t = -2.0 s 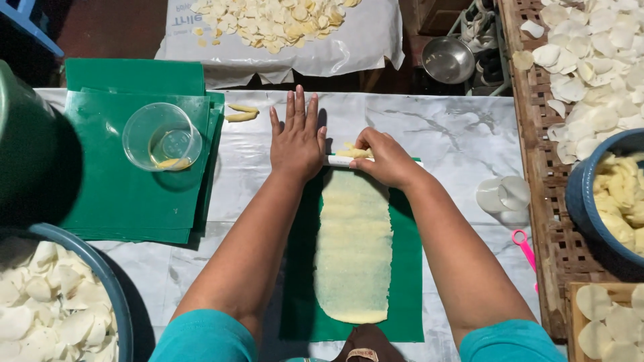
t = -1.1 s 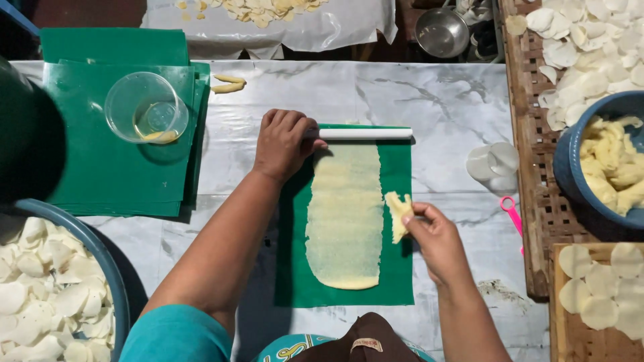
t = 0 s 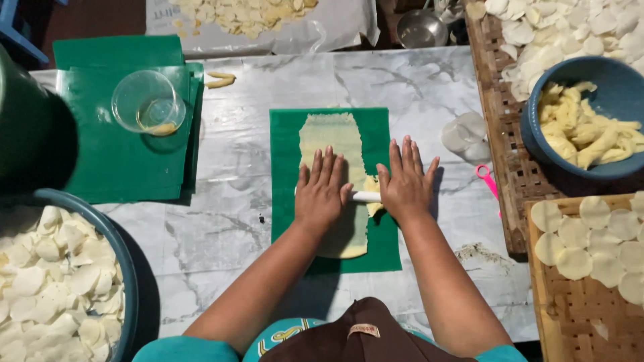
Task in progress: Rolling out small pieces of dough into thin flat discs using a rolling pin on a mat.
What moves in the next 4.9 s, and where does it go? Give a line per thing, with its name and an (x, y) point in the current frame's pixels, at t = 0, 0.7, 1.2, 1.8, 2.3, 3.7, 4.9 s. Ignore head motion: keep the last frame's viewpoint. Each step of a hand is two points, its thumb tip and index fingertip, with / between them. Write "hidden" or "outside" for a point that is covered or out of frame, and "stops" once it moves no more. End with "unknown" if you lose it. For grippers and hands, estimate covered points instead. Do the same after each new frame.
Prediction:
white rolling pin: (352, 195) (367, 182) (370, 196) (393, 161) (373, 195) (366, 197) (364, 171)
left hand: (352, 184)/(342, 157) (343, 182)/(350, 176) (350, 194)/(340, 170) (376, 210)/(378, 202) (343, 182)/(334, 154) (345, 196)/(335, 173) (329, 172)/(338, 167)
right hand: (377, 167)/(392, 142) (401, 194)/(398, 171) (387, 196)/(396, 166) (431, 196)/(431, 177) (398, 202)/(393, 188) (391, 204)/(399, 179) (393, 175)/(386, 164)

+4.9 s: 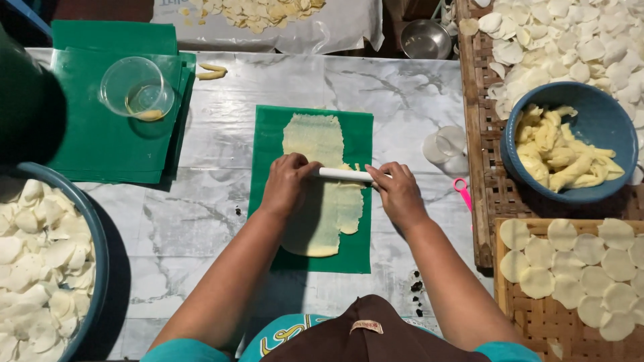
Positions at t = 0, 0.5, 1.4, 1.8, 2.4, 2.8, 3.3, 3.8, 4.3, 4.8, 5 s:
white rolling pin: (344, 175) (341, 175) (339, 174) (336, 194) (338, 163) (337, 188) (336, 202) (328, 234) (323, 162) stops
left hand: (309, 172)/(318, 168) (321, 161)/(315, 136) (317, 154)/(309, 130) (316, 195)/(309, 167) (319, 134)/(308, 107) (317, 197)/(306, 168) (312, 174)/(300, 148) (302, 239)/(305, 225) (319, 143)/(307, 118) (315, 128)/(303, 105) (314, 140)/(303, 115)
right hand: (374, 182)/(367, 170) (359, 167)/(373, 141) (356, 155)/(375, 134) (354, 200)/(374, 169) (355, 137)/(383, 110) (359, 200)/(379, 173) (365, 183)/(376, 154) (382, 243)/(369, 227) (347, 153)/(365, 123) (345, 143)/(365, 116) (344, 156)/(360, 127)

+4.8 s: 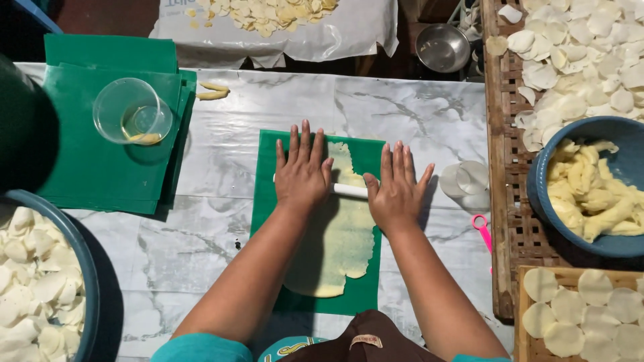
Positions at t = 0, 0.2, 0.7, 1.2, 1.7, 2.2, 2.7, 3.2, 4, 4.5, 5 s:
white rolling pin: (336, 188) (339, 193) (345, 168) (344, 200) (342, 164) (344, 143) (335, 143) (318, 206) (307, 224) (301, 223) (322, 235)
small lump of yellow dough: hidden hidden hidden hidden hidden hidden hidden hidden (596, 223) (345, 261) (349, 261)
left hand: (333, 158)/(320, 131) (330, 170)/(320, 142) (337, 118)/(330, 102) (314, 198)/(319, 188) (325, 135)/(319, 108) (348, 133)/(329, 123) (328, 151)/(317, 140) (313, 237)/(309, 242) (301, 232)/(307, 246) (296, 253)/(292, 256) (304, 260)/(298, 249)
right hand: (363, 174)/(385, 146) (362, 189)/(380, 158) (388, 123)/(402, 107) (377, 211)/(372, 197) (361, 143)/(378, 119) (383, 96)/(403, 84) (589, 195)/(584, 192) (563, 160)/(603, 172) (625, 185)/(604, 196) (343, 259)/(345, 250) (349, 267)/(351, 259)

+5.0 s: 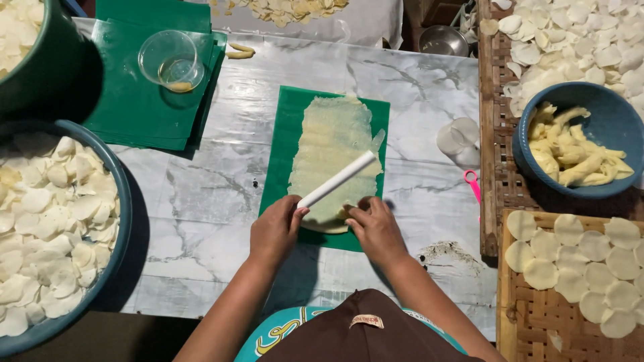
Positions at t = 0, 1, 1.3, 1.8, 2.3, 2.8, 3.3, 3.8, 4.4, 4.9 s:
white rolling pin: (324, 189) (335, 205) (338, 200) (341, 221) (341, 208) (343, 186) (343, 221) (343, 204) (342, 216) (343, 241)
left hand: (307, 209)/(301, 202) (337, 205)/(335, 176) (342, 187)/(335, 161) (328, 219)/(330, 196) (322, 194)/(316, 168) (324, 157)/(316, 132) (321, 217)/(322, 194) (321, 183)/(312, 158) (314, 188)/(309, 160) (306, 244)/(312, 220)
right hand: (348, 223)/(350, 216) (363, 215)/(377, 186) (362, 197)/(379, 168) (372, 238)/(375, 211) (365, 210)/(377, 183) (367, 167)/(378, 140) (379, 234)/(376, 214) (369, 198)/(381, 176) (374, 197)/(381, 173) (383, 252)/(382, 230)

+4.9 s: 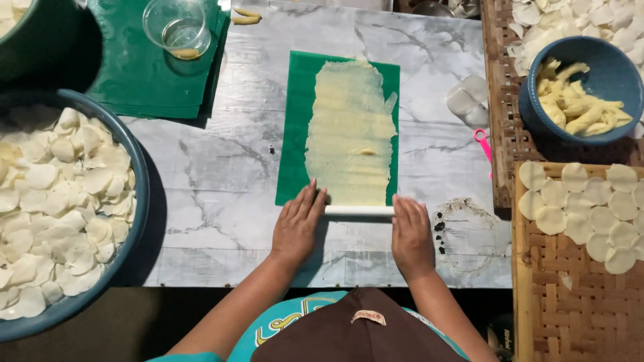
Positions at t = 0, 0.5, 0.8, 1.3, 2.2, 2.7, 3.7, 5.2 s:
white rolling pin: (356, 210) (358, 198) (353, 170) (353, 153) (353, 126) (354, 112) (363, 77) (323, 106)
left hand: (319, 216)/(324, 192) (332, 200)/(322, 174) (324, 143)/(314, 119) (333, 147)/(324, 121) (332, 104)/(323, 81) (332, 105)/(321, 81) (332, 48)/(319, 26) (298, 76)/(288, 55)
right hand: (394, 219)/(393, 197) (385, 203)/(399, 177) (376, 146)/(389, 118) (367, 152)/(389, 127) (378, 111)/(395, 91) (369, 108)/(391, 84) (362, 50)/(373, 32) (329, 90)/(340, 66)

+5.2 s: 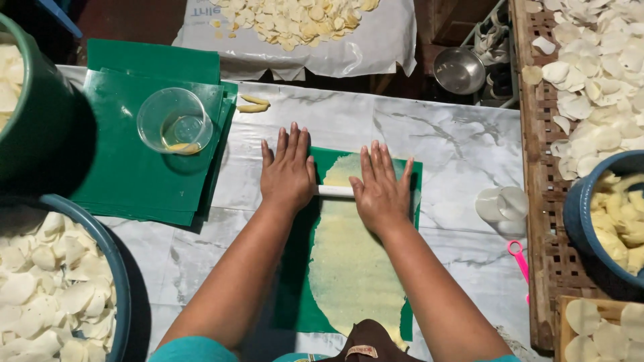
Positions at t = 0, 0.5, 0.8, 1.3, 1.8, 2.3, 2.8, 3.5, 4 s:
white rolling pin: (340, 191) (348, 182) (347, 166) (346, 162) (348, 181) (336, 215) (337, 225) (339, 247) (338, 269)
left hand: (315, 158)/(306, 131) (320, 164)/(308, 138) (321, 128)/(307, 100) (327, 172)/(319, 153) (327, 140)/(314, 120) (307, 201)/(299, 171) (306, 193)/(298, 160) (311, 210)/(299, 177) (304, 240)/(294, 205)
right hand: (348, 178)/(362, 148) (363, 176)/(382, 149) (360, 136)/(377, 112) (363, 174)/(371, 160) (378, 151)/(383, 134) (358, 216)/(377, 188) (362, 201)/(380, 174) (367, 216)/(388, 190) (371, 239)/(395, 215)

